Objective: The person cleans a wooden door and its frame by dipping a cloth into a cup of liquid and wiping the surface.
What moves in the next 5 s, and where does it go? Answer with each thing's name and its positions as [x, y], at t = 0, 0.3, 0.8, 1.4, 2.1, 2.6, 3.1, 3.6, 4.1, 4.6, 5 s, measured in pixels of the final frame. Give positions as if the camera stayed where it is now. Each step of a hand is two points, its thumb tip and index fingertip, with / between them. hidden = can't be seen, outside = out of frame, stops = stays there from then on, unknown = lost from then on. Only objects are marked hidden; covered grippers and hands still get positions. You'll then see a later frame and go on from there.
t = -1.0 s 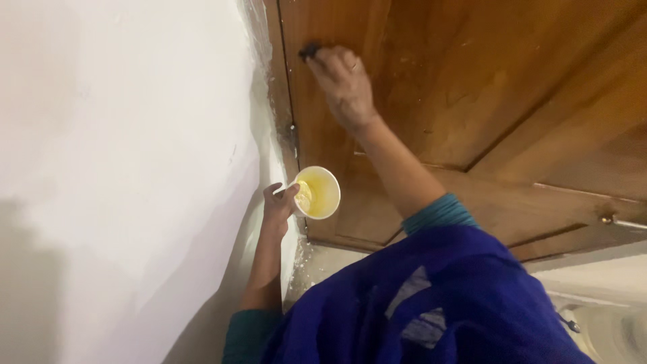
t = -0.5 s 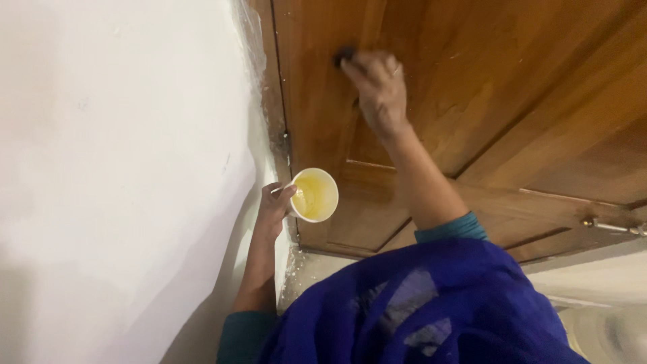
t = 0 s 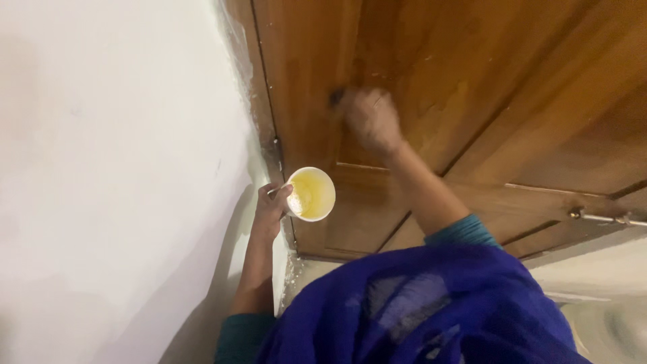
white paper cup: [309, 194] [316, 189] [315, 190] [332, 188] [338, 188] [349, 187] [401, 185] [406, 179] [349, 182] [326, 203] [371, 193]
small dark cloth: [337, 98] [355, 80] [390, 36] [402, 107] [504, 77] [436, 179] [629, 66] [471, 185] [428, 186] [409, 208] [460, 180]
left hand: [290, 188]/[277, 185] [294, 184]/[282, 181] [295, 184]/[281, 174] [318, 187]/[299, 172] [321, 184]/[305, 173] [331, 183]/[317, 169] [384, 170]/[376, 159] [388, 164]/[382, 160] [330, 172]/[332, 169] [309, 193]/[312, 191] [352, 183]/[358, 182]
right hand: [357, 115]/[348, 102] [361, 106]/[354, 86] [413, 79]/[401, 65] [421, 127]/[408, 109] [510, 89]/[509, 74] [441, 184]/[438, 173] outside [475, 187]/[476, 180] [428, 190]/[431, 176] [416, 205]/[418, 202] [469, 188]/[477, 182]

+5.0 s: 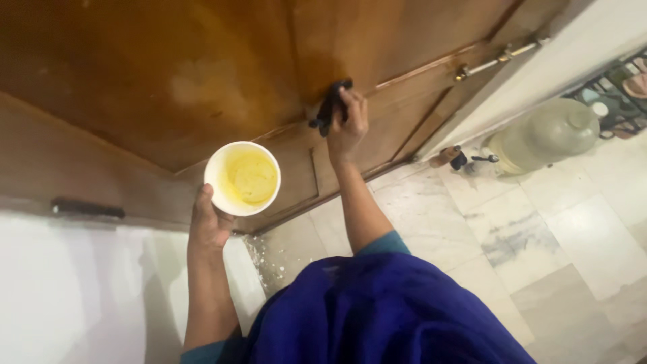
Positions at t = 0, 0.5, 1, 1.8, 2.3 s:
white paper cup: [243, 179] [305, 153] [372, 121] [419, 126] [466, 147]
small dark cloth: [332, 104] [376, 93] [446, 52] [427, 141] [440, 181]
left hand: [207, 186]/[223, 173] [274, 151]/[286, 144] [348, 113]/[339, 103] [422, 112]/[390, 91] [480, 149]/[449, 113]
right hand: [346, 107]/[349, 97] [390, 92]/[396, 80] [457, 51]/[466, 39] [427, 130]/[424, 120] [440, 157]/[436, 142]

